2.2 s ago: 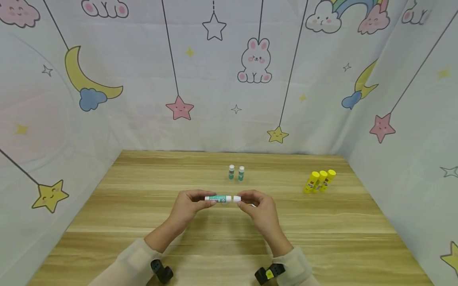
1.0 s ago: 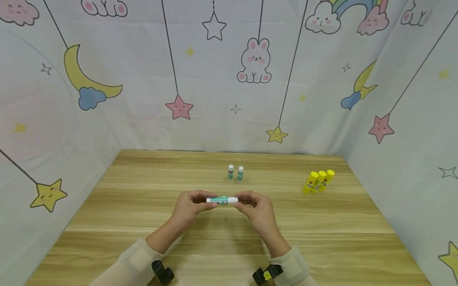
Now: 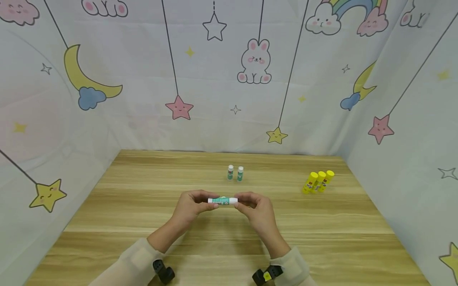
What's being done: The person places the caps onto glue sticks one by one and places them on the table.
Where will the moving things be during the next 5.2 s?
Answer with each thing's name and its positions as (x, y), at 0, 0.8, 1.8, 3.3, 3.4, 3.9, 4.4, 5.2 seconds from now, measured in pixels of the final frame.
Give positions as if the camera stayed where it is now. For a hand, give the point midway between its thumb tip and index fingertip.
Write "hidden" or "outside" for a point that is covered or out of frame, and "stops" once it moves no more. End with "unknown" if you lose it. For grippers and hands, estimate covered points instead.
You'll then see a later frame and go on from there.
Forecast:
teal and white glue stick: (220, 201) (221, 202) (222, 202) (248, 192) (251, 192) (271, 189) (291, 187) (301, 189)
white glue stick cap: (234, 201) (234, 202) (234, 203) (259, 191) (262, 190) (279, 185) (296, 182) hidden
left hand: (215, 199) (216, 201) (216, 201) (212, 192) (212, 191) (213, 187) (212, 183) (214, 179)
right hand: (231, 199) (230, 199) (231, 200) (256, 189) (259, 187) (273, 181) (288, 178) (299, 178)

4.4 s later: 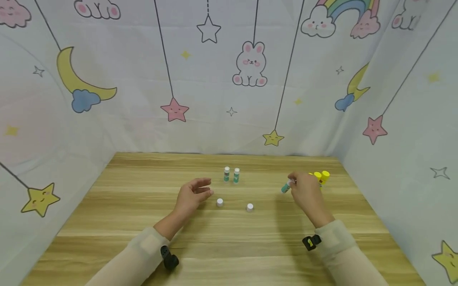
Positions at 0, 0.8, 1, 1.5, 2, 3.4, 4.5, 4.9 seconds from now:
teal and white glue stick: (286, 188) (297, 190) (295, 190) (295, 189) (295, 189) (298, 186) stops
white glue stick cap: (291, 183) hidden hidden hidden hidden (301, 180) stops
left hand: (208, 185) (210, 181) (213, 178) (217, 176) (222, 174) (225, 175) (224, 173) (222, 172)
right hand: (284, 179) (295, 179) (294, 180) (294, 180) (295, 179) (278, 189) (274, 192) (269, 193)

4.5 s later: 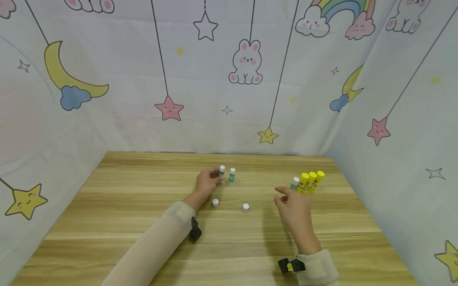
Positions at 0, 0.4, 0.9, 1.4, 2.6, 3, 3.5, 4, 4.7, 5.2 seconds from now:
teal and white glue stick: (222, 172) (220, 171) (217, 170) (217, 169) (204, 180) (200, 183) (200, 187) (203, 192) stops
white glue stick cap: (245, 207) (245, 207) (245, 207) (245, 207) (245, 207) (247, 204) (246, 205) (245, 203) (239, 201) (238, 199)
left hand: (219, 172) (217, 171) (215, 171) (214, 172) (199, 184) (197, 185) (196, 188) (195, 194) stops
right hand: (269, 191) (264, 192) (259, 193) (254, 191) (241, 200) (240, 203) (239, 204) (239, 200) (234, 201) (233, 198)

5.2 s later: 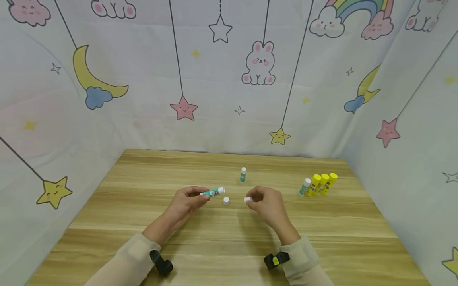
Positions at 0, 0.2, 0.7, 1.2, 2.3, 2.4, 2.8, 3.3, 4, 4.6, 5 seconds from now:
teal and white glue stick: (213, 192) (212, 192) (213, 191) (217, 192) (221, 196) (221, 196) (222, 197) (223, 197) (225, 198) stops
white glue stick cap: (248, 199) (247, 198) (247, 196) (245, 195) (238, 197) (237, 197) (236, 197) (236, 197) (238, 198) stops
left hand: (205, 192) (204, 192) (207, 190) (210, 192) (215, 195) (215, 195) (216, 196) (217, 196) (219, 197) stops
right hand: (242, 198) (242, 196) (242, 195) (241, 194) (233, 195) (233, 195) (233, 196) (232, 196) (234, 196) stops

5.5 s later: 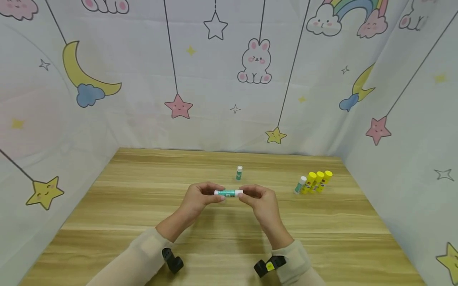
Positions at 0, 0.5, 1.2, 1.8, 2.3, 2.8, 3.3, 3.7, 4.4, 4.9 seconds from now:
teal and white glue stick: (227, 193) (236, 190) (275, 187) (293, 191) (293, 191) stops
white glue stick cap: (239, 193) (248, 188) (284, 183) hidden hidden hidden (298, 181) stops
left hand: (221, 192) (221, 187) (224, 182) (225, 182) (225, 175) (229, 174) (233, 173) (236, 173) stops
right hand: (235, 190) (245, 185) (279, 180) (290, 183) (290, 182) (290, 182) (285, 187) (275, 194) (267, 198) (267, 200)

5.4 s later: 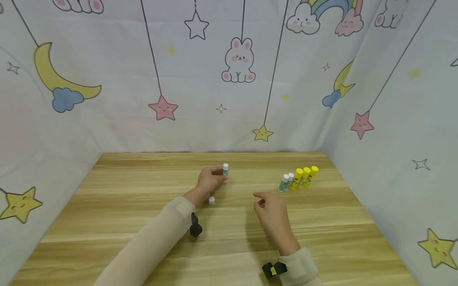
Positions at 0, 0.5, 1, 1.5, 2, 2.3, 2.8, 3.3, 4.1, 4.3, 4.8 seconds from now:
teal and white glue stick: (225, 170) (214, 173) (206, 180) (201, 184) (199, 190) (198, 192) (199, 193) (197, 194) (198, 197) stops
white glue stick cap: (212, 200) (212, 200) (212, 200) (212, 200) (212, 200) (211, 200) (216, 199) (222, 196) (220, 196) (219, 196) (216, 197)
left hand: (223, 172) (213, 174) (202, 181) (197, 186) (194, 191) (192, 193) (193, 194) (192, 195) (194, 196) stops
right hand: (250, 197) (245, 197) (232, 192) (221, 194) (208, 197) (205, 199) (211, 197) (216, 195) (217, 195) (215, 195) (213, 195)

